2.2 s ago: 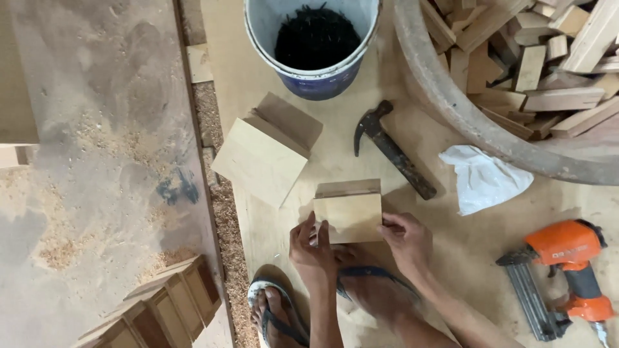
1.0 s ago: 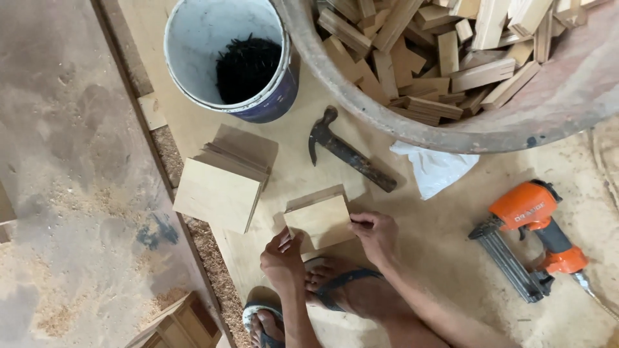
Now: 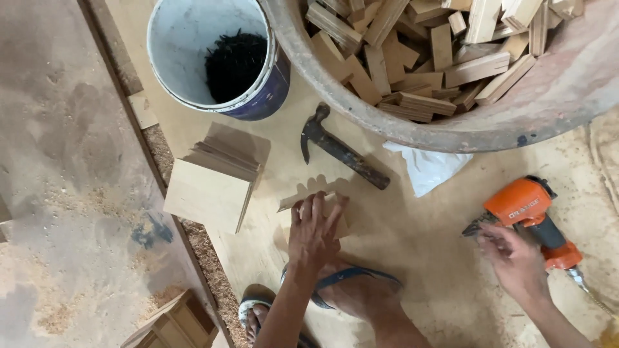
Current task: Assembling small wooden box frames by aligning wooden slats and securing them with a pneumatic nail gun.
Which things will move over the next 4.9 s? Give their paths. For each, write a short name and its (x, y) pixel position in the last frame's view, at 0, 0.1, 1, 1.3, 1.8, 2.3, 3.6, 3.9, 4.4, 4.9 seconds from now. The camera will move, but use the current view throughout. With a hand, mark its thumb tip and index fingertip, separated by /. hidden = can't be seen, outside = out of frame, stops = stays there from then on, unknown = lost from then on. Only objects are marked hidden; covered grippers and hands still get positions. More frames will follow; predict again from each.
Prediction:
small wooden box frame with plywood panel: (311, 215) (310, 213) (292, 208) (291, 214) (292, 216) (286, 213) (286, 233) (293, 220) stops
orange pneumatic nail gun: (524, 220) (524, 220) (502, 226) (405, 229) (359, 223) (350, 193) (428, 238) (423, 243) (380, 228) (360, 230)
left hand: (329, 237)/(343, 197) (330, 237)/(340, 197) (320, 227)/(314, 191) (316, 221)/(312, 196) (316, 225)/(314, 198) (310, 227)/(301, 177) (290, 225)/(302, 212) (315, 232)/(281, 193) (309, 231)/(292, 187) (311, 230)/(292, 187)
right hand: (482, 239)/(480, 228) (502, 235)/(502, 223) (509, 256)/(526, 227) (392, 246)/(406, 232) (346, 245)/(360, 237) (332, 214)/(345, 198) (413, 250)/(423, 238) (407, 252)/(420, 248) (367, 250)/(383, 236) (348, 251)/(364, 243)

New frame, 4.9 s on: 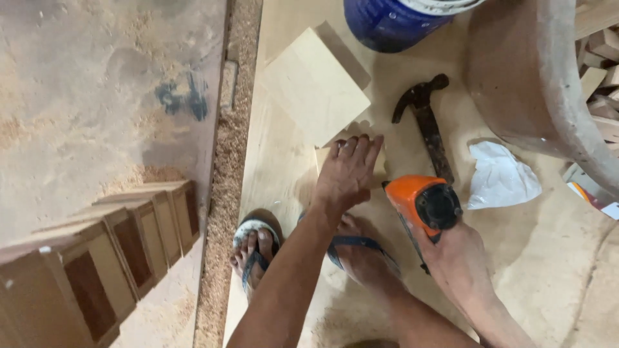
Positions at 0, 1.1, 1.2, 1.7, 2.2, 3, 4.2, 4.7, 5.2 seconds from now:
small wooden box frame with plywood panel: (350, 167) (350, 164) (350, 167) (358, 167) (382, 168) (362, 162) (371, 164) (392, 183) (368, 181)
orange pneumatic nail gun: (423, 211) (432, 181) (431, 184) (444, 192) (464, 217) (471, 205) (450, 224) (508, 225) (435, 189)
left hand: (362, 188)/(379, 137) (373, 199)/(369, 132) (372, 199)/(368, 133) (372, 186)/(358, 131) (369, 183)/(332, 147) (382, 187)/(336, 145) (370, 175)/(344, 146) (364, 195)/(383, 156) (369, 199)/(336, 153)
right hand: (415, 224)/(429, 225) (420, 188)/(432, 211) (419, 193)/(434, 210) (429, 193)/(445, 210) (451, 221)/(461, 204) (454, 207)/(458, 229) (435, 233)/(442, 239) (485, 218)/(491, 245) (422, 191)/(436, 198)

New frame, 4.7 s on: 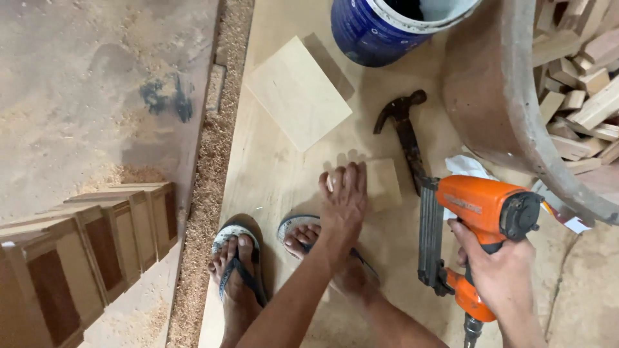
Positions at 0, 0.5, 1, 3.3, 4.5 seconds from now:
small wooden box frame with plywood panel: (369, 187) (348, 184) (343, 183) hidden hidden
orange pneumatic nail gun: (476, 227) (410, 192) (405, 196) (476, 272) (476, 272)
left hand: (343, 198)/(362, 160) (348, 202)/(317, 157) (346, 202)/(318, 160) unknown
right hand: (454, 220)/(459, 245) (397, 193)/(410, 201) (394, 203)/(412, 205) (553, 310)/(554, 291) (461, 209)/(461, 200)

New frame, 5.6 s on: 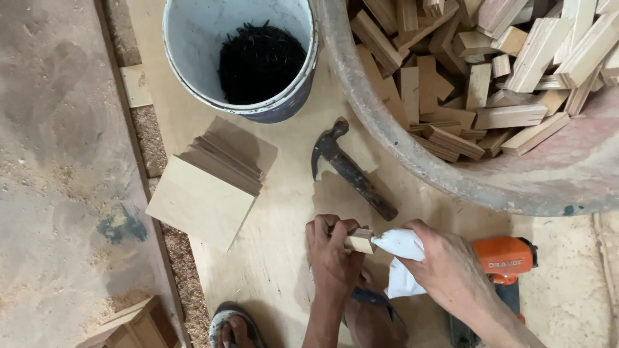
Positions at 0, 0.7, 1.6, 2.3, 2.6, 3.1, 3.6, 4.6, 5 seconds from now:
white plastic glue bag: (404, 259) (446, 190) stops
short wooden slat: (356, 242) (343, 247) (356, 270) (339, 243) (336, 249) (329, 252) stops
short wooden slat: hidden hidden (419, 264) (386, 237) (372, 244) (355, 245) stops
left hand: (355, 237)/(354, 227) (337, 245)/(351, 236) (370, 283)/(359, 253) (347, 251)/(339, 233) (338, 255)/(333, 236) (335, 258)/(330, 239) stops
right hand: (402, 258)/(405, 236) (473, 89)/(477, 85) (428, 278)/(404, 244) (383, 252)/(381, 227) (371, 249)/(363, 232) (357, 252)/(347, 238) stops

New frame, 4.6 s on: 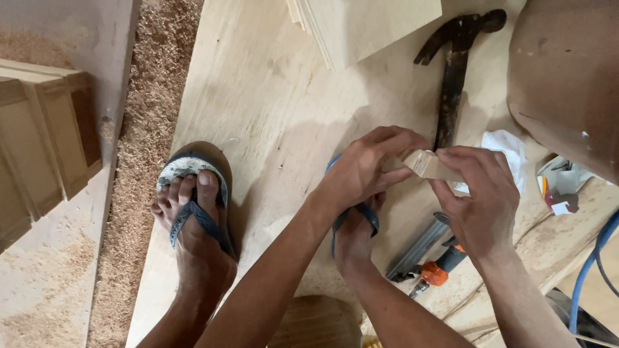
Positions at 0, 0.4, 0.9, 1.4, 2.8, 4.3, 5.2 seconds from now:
orange pneumatic nail gun: (433, 253) (433, 253) (433, 253) (433, 253) (433, 253) (506, 242) (524, 233)
right hand: (438, 173)/(441, 156) (435, 171)/(439, 155) (434, 171)/(437, 156) (433, 171)/(437, 155) (436, 174)/(437, 156) (487, 262)/(493, 269) (491, 243)/(497, 263)

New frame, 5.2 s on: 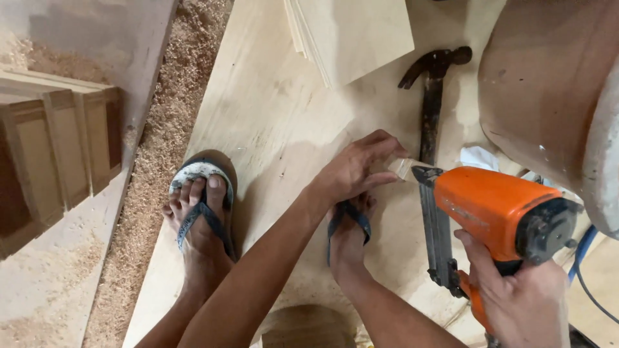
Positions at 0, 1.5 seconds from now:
orange pneumatic nail gun: (491, 227) (495, 256)
short wooden slat: (395, 165) (387, 108)
short wooden slat: (414, 168) (379, 144)
claw hammer: (431, 106) (453, 102)
left hand: (399, 177)/(406, 156) (385, 128)/(372, 122)
right hand: (464, 235)/(471, 254) (440, 114)/(453, 105)

